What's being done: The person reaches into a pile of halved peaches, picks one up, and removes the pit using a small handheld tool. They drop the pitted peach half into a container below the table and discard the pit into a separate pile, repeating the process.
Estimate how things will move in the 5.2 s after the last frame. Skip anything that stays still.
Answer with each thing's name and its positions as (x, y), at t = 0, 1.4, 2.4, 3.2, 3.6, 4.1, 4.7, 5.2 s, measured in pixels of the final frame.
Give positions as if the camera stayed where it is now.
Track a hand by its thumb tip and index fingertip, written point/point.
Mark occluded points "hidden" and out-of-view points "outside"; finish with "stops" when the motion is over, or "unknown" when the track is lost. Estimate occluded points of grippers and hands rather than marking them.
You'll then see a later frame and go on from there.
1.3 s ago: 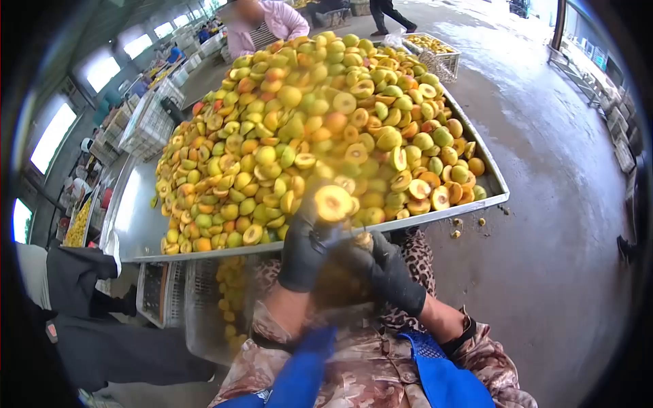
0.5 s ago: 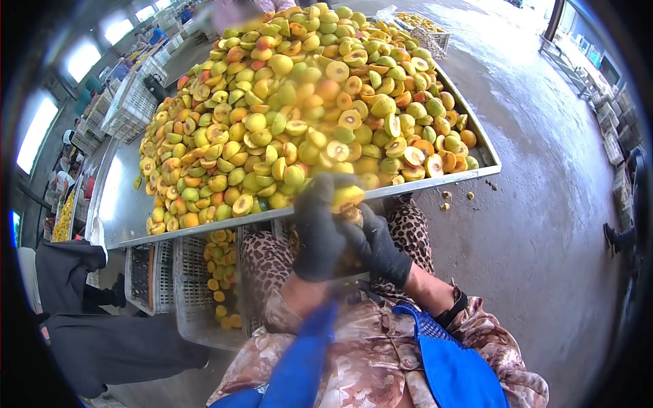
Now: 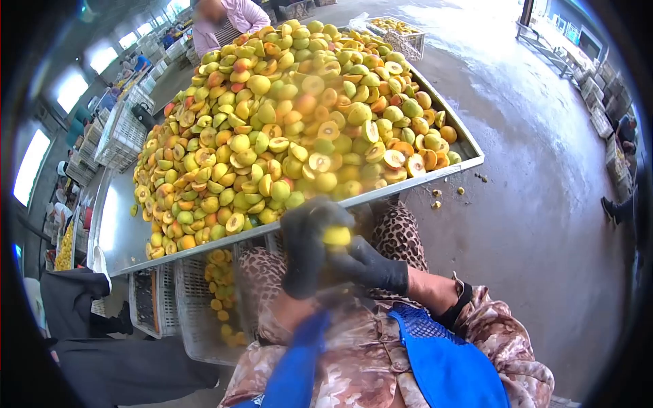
small pitting tool: hidden (372, 152) (303, 201) (284, 230) (289, 245) (320, 253) (330, 259) (314, 271)
yellow peach half: hidden (328, 139) (281, 194) (268, 214) (265, 226) (317, 232) (245, 244) (197, 233)
left hand: (350, 224)/(338, 223) (341, 165)/(341, 154) (253, 194)/(277, 178) (238, 195)/(268, 199) (243, 207)/(266, 212) (299, 203)/(320, 219) (211, 253)/(234, 236) (193, 231)/(187, 223)
right hand: (331, 264)/(319, 257) (360, 157)/(359, 159) (298, 212)/(303, 210) (280, 239)/(277, 237) (282, 255)/(284, 261) (317, 266)/(309, 270) (329, 273)/(328, 270) (311, 285)/(323, 275)

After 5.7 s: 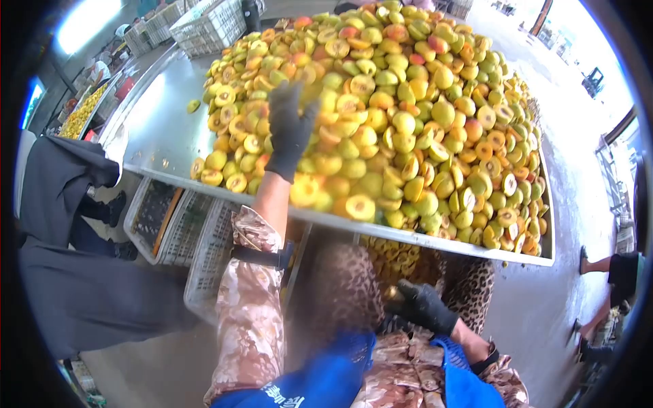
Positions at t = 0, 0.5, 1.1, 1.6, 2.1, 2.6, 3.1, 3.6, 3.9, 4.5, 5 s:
small pitting tool: (392, 294) (424, 265) (457, 273) (493, 264) (480, 261) (481, 266) (479, 268) (469, 271) (473, 277) (449, 282) (431, 285)
yellow peach half: hidden hidden hidden (478, 145) (481, 253) (486, 255) (486, 260) (493, 264) (500, 271) (483, 287) hidden
left hand: (318, 100)/(300, 81) (403, 82)/(387, 72) (462, 125)/(451, 109) (481, 151)/(481, 134) (473, 245)/(484, 231) (478, 259)/(485, 243) (479, 245)/(489, 237) (488, 241)/(496, 250) (510, 243)/(502, 257) (494, 249)/(488, 277) (430, 165)/(427, 137)
right hand: (387, 309)/(398, 297) (423, 280)/(427, 263) (452, 286)/(455, 269) (484, 274)/(485, 266) (473, 277)/(474, 260) (471, 271)/(481, 254) (476, 280)/(475, 254) (464, 280)/(465, 255) (468, 286)/(456, 283) (447, 293)/(431, 295) (428, 298)/(435, 290)

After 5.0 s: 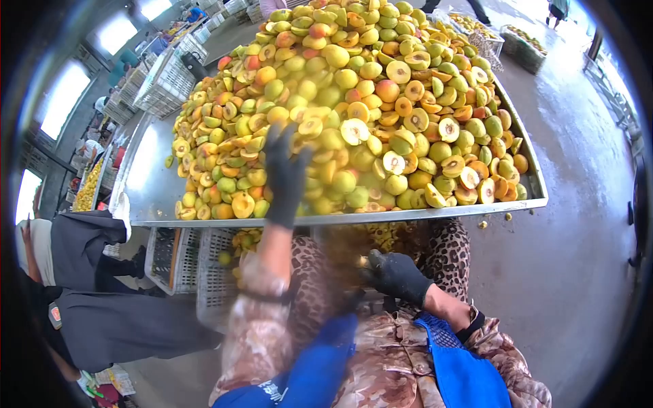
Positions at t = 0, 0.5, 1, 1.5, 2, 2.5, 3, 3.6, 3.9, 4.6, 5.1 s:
small pitting tool: (364, 261) (410, 216) (374, 237) (389, 232) (381, 256) (338, 270) (377, 257) (379, 230) (363, 216) (378, 243) (380, 254)
red-blushed peach half: hidden (353, 169) (379, 211) (381, 223) (384, 245) (340, 251) hidden hidden hidden hidden hidden
orange-yellow peach half: hidden hidden hidden hidden hidden hidden (277, 118) (298, 137) (351, 190) (373, 229) (389, 236)
left hand: (308, 149)/(293, 126) (355, 170)/(358, 154) (357, 209)/(375, 195) (352, 212)/(377, 198) (369, 215)/(385, 225) (309, 223)/(339, 221) (284, 117)/(272, 114) (291, 136)/(297, 127) (321, 189)/(343, 169) (345, 206)/(378, 211) (364, 222)/(388, 220)
right hand: (361, 274)/(373, 265) (398, 229)/(402, 211) (371, 240)/(382, 226) (376, 249)/(377, 227) (372, 266)/(360, 264) (353, 298)/(340, 281) (373, 271)/(385, 262) (370, 247)/(374, 237) (352, 235)/(358, 223) (367, 258)/(365, 232) (371, 269)/(361, 254)

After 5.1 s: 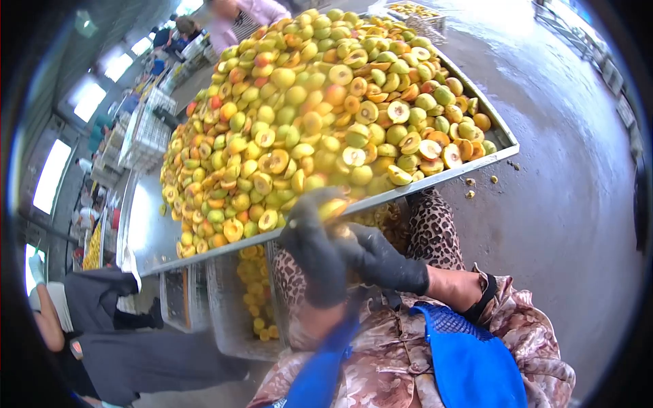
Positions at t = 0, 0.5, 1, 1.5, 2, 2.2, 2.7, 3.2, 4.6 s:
small pitting tool: (343, 233) (352, 230) (359, 228) (367, 222) (374, 216) (379, 212) (400, 222) (368, 176) (359, 221)
orange-yellow peach half: (333, 208) (371, 249) (304, 215) (317, 226) (290, 242) hidden hidden hidden hidden
yellow peach half: hidden hidden hidden hidden hidden hidden (353, 111) (347, 182) (333, 203)
left hand: (302, 199)/(333, 197) (347, 219)/(363, 237) (297, 214)/(305, 208) (312, 223)/(318, 215) (288, 245)/(288, 232) (239, 256)/(224, 250) (351, 118)/(350, 108) (330, 173)/(343, 167) (312, 192)/(337, 192)
right hand: (335, 247)/(328, 238) (358, 259)/(341, 235) (368, 237)/(369, 224) (355, 223)/(371, 210) (383, 199)/(385, 192) (387, 217)/(393, 212) (402, 237)/(410, 225) (352, 192)/(361, 182) (340, 239)/(339, 236)

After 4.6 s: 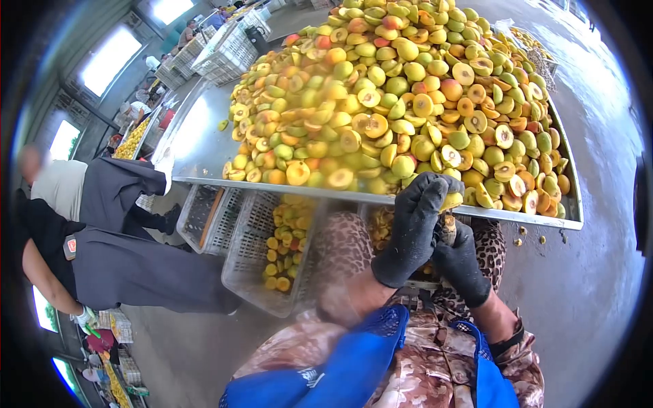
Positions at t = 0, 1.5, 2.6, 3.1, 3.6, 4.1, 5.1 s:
small pitting tool: (448, 225) (432, 238) (426, 239) (417, 247) (411, 252) (502, 231) (429, 245)
yellow peach half: (341, 177) (355, 183) (436, 229) (459, 276) hidden hidden hidden
yellow-green peach half: (484, 196) (484, 196) (484, 196) (484, 196) (484, 196) (471, 201) (407, 215)
left hand: (438, 180)/(456, 190) (360, 187)/(353, 167) (412, 205)/(436, 206) (464, 251)/(455, 265) (359, 186)/(358, 176) (473, 205)/(479, 185) (385, 201)/(411, 195)
right hand: (423, 234)/(422, 231) (424, 248)/(424, 242) (405, 247)/(408, 237) (415, 297)/(405, 284) (415, 264)/(421, 266) (487, 233)/(480, 229) (417, 257)/(422, 241)

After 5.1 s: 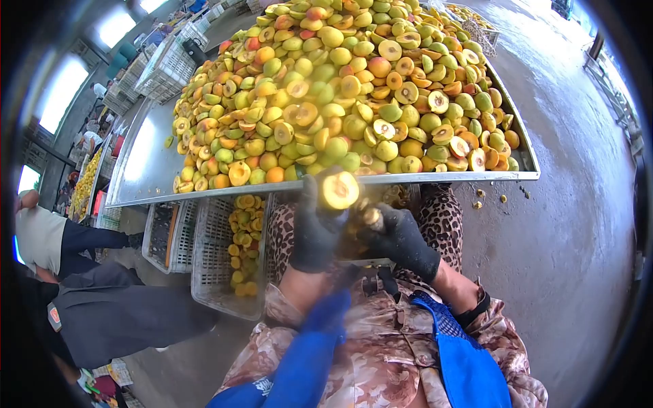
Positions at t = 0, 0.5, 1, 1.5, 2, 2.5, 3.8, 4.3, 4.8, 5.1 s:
small pitting tool: (371, 216) (353, 203) (347, 200) (341, 202) (358, 205) (354, 205) (346, 206) (384, 216) (395, 198) (371, 226)
yellow-green peach half: (340, 190) (340, 190) (335, 187) (329, 187) (346, 194) (347, 193) (332, 191) (337, 221) (340, 180) (334, 209)
left hand: (312, 178)/(339, 169) (306, 173)/(333, 169) (298, 171)/(328, 170) (291, 172)/(321, 171) (311, 173)/(343, 177) (309, 175)/(345, 177) (300, 172)/(325, 176) (334, 198)/(348, 196) (325, 188)/(338, 166) (295, 180)/(340, 181)
right hand: (361, 230)/(363, 215) (341, 218)/(342, 206) (335, 217)/(336, 200) (331, 219)/(333, 200) (344, 221)/(344, 201) (341, 221)/(344, 197) (334, 221)/(343, 209) (373, 224)/(380, 212) (385, 215)/(382, 199) (364, 242)/(369, 230)

